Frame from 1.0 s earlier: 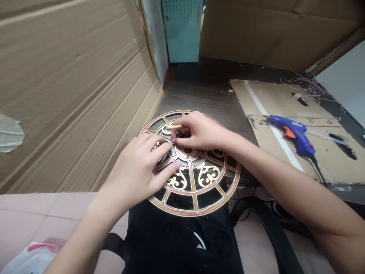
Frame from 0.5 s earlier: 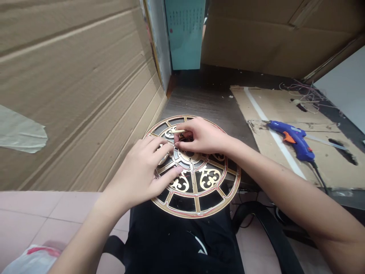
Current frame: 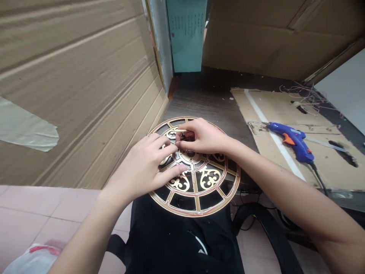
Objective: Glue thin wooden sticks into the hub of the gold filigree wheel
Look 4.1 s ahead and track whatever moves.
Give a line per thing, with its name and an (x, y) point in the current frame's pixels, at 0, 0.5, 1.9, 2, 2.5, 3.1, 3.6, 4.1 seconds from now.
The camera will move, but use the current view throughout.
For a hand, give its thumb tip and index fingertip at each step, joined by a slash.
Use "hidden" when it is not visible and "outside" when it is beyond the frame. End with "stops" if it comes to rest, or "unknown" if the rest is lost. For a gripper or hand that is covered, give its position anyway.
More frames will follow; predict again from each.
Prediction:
thin wooden stick: (182, 131) (189, 121) (205, 106) (206, 105) (205, 106) (205, 106) (206, 106) (203, 112)
left hand: (185, 168)/(177, 156) (180, 168)/(177, 154) (175, 168)/(175, 155) (175, 169)/(176, 156) (177, 170)/(175, 157) (179, 167)/(177, 156) (152, 182)/(156, 185) (139, 210)/(141, 233)
right hand: (181, 143)/(182, 146) (176, 121)/(180, 139) (195, 102)/(197, 117) (196, 101)/(198, 117) (196, 102)/(198, 118) (195, 101)/(198, 118) (197, 100)/(200, 116) (191, 108)/(195, 121)

